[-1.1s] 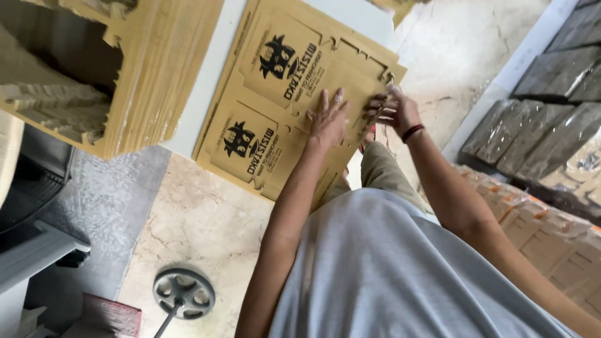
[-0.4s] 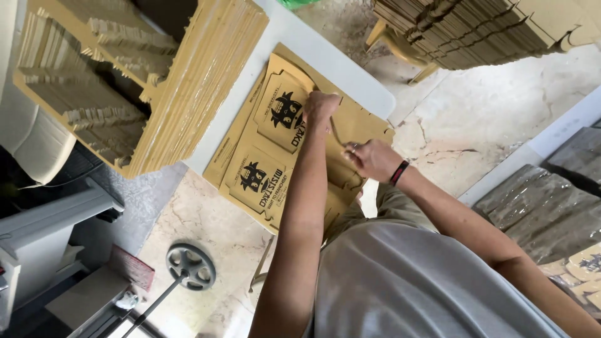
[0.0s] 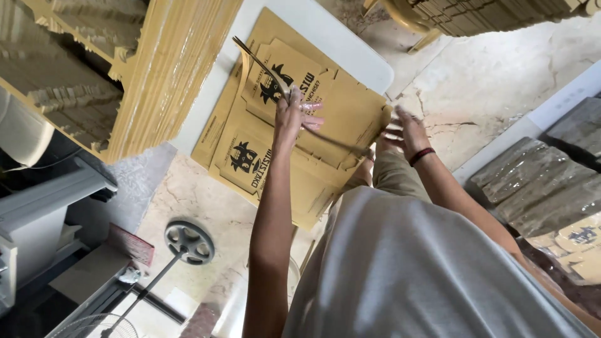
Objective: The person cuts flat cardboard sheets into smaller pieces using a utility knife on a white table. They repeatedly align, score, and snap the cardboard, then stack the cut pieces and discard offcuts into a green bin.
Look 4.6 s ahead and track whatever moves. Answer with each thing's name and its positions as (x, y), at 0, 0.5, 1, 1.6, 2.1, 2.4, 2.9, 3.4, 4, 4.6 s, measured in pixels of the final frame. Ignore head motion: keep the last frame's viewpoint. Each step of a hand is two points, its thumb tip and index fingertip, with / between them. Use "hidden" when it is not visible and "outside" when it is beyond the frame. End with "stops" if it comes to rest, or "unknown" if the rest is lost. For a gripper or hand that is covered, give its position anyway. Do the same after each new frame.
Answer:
printed die-cut cardboard box blanks: (317, 108) (306, 122) (316, 109) (356, 51) outside outside outside outside outside outside
large printed cardboard sheets with die-cut border: (277, 155) (270, 175) (258, 184) (267, 163) (274, 143) stops
left hand: (293, 87)/(303, 97) (261, 161)/(267, 158) (236, 186)/(246, 191) (274, 126)/(280, 130) (309, 77)/(311, 93) (325, 106)/(306, 100) outside outside outside outside
right hand: (399, 106)/(399, 106) (354, 126)/(364, 131) (360, 131)/(362, 136) (407, 49)/(408, 53) unknown

